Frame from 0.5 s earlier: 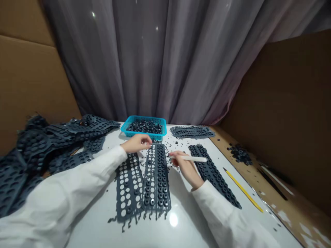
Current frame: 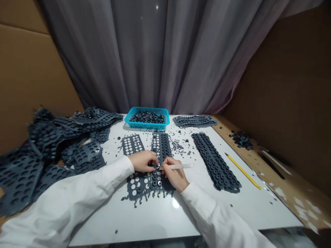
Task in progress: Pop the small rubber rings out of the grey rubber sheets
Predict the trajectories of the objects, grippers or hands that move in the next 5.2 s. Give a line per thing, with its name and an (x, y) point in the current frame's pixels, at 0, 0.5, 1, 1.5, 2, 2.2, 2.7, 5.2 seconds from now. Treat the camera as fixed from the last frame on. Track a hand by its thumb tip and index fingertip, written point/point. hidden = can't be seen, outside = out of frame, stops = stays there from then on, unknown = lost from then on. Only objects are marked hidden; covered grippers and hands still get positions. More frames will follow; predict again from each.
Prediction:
white pen-shaped poking tool: (177, 167) (176, 169) (177, 171) (183, 171) (182, 171) (181, 170) (179, 172) (248, 144)
small dark rubber ring: hidden hidden hidden (152, 159) (151, 161) (144, 166) hidden hidden
left hand: (154, 170)/(159, 168) (157, 169)/(157, 172) (150, 148)/(150, 148) (152, 153)/(156, 158) (150, 156)/(156, 162) (151, 157)/(154, 160) (153, 175)/(158, 173) unknown
right hand: (164, 164)/(163, 169) (164, 165)/(164, 171) (165, 166)/(165, 171) (166, 165)/(166, 169) (166, 167)/(165, 170) (166, 167)/(165, 170) (165, 169)/(163, 174) (242, 139)/(246, 140)

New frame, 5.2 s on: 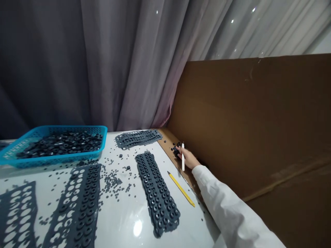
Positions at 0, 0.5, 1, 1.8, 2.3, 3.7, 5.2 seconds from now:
white pen-shaped poking tool: (183, 157) (195, 149) (159, 205) outside outside outside outside
right hand: (179, 153)/(182, 154) (189, 146)/(192, 148) (148, 198)/(137, 192) outside outside outside outside

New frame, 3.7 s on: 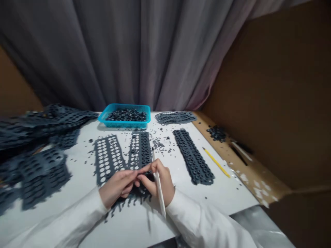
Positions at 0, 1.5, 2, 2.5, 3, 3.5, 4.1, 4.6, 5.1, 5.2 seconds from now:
white pen-shaped poking tool: (159, 189) (159, 185) (161, 187) (159, 191) (158, 197) (160, 199) (170, 195) (175, 186) stops
small dark rubber ring: hidden hidden hidden hidden hidden hidden (124, 175) (132, 181) (137, 179) (137, 179)
left hand: (137, 169)/(139, 182) (130, 193)/(135, 189) (130, 193)/(135, 189) (133, 193)/(134, 191) (135, 187)/(135, 190) (124, 172)/(128, 171) (124, 170)/(129, 175) (133, 175)/(137, 178) (138, 173)/(138, 178) (138, 173)/(138, 178)
right hand: (143, 175)/(154, 172) (145, 186)/(144, 192) (145, 186)/(145, 192) (145, 187)/(145, 195) (145, 190)/(145, 197) (146, 192)/(146, 199) (150, 183)/(148, 186) (147, 179)/(150, 178) (146, 180)/(150, 182) (146, 180)/(150, 182)

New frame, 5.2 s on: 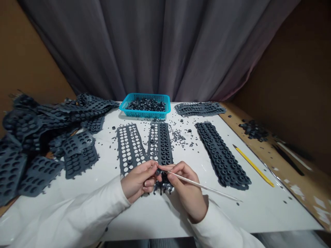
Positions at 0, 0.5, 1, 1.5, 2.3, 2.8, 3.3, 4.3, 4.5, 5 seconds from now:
white pen-shaped poking tool: (202, 186) (203, 188) (200, 184) (202, 190) (205, 194) (202, 187) (211, 172) (205, 190) (206, 190) (213, 188)
left hand: (159, 164)/(158, 169) (157, 167)/(163, 177) (158, 168)/(163, 176) (160, 170)/(164, 177) (161, 171)/(161, 178) (152, 114)/(154, 119) (157, 95)/(158, 93) (173, 182)/(174, 180) (174, 179)/(172, 181) (164, 154)/(164, 156)
right hand: (168, 173)/(172, 175) (169, 173)/(172, 175) (169, 172)/(172, 175) (168, 174)/(171, 175) (168, 175)/(168, 175) (171, 166)/(172, 169) (184, 155)/(184, 160) (181, 175)/(185, 186) (181, 176)/(186, 186) (184, 172)/(188, 183)

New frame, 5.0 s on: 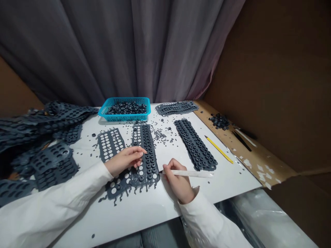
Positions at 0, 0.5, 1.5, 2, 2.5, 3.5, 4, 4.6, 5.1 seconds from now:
white pen-shaped poking tool: (187, 174) (182, 172) (183, 175) (184, 169) (179, 170) (178, 162) (177, 156) (176, 157) (176, 159)
left hand: (145, 153)/(146, 154) (150, 156)/(156, 156) (156, 170)/(155, 174) (143, 148)/(145, 150) (154, 167)/(156, 166) (154, 163)/(154, 163) (148, 146)/(152, 147) (153, 159)/(155, 156) (152, 145)/(152, 146)
right hand: (164, 165)/(168, 174) (161, 164)/(165, 173) (163, 166)/(167, 174) (163, 160)/(166, 168) (162, 161)/(164, 169) (160, 156)/(163, 162) (160, 151)/(163, 158) stops

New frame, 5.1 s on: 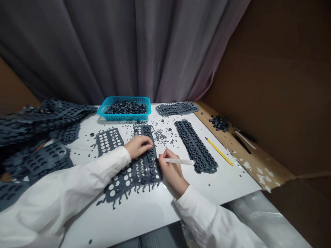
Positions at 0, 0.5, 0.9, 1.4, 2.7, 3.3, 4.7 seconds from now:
white pen-shaped poking tool: (177, 161) (175, 153) (175, 155) (175, 148) (176, 148) (172, 147) (171, 140)
left hand: (152, 146)/(152, 147) (151, 144)/(152, 146) (153, 155)/(154, 155) (148, 137)/(152, 138) (136, 97)/(130, 91) (154, 147)/(154, 147) (153, 144)/(153, 142)
right hand: (161, 155)/(164, 162) (159, 148)/(162, 154) (160, 150)/(162, 156) (160, 144)/(163, 150) (162, 141)/(164, 148) (160, 142)/(161, 147) (160, 137)/(161, 142)

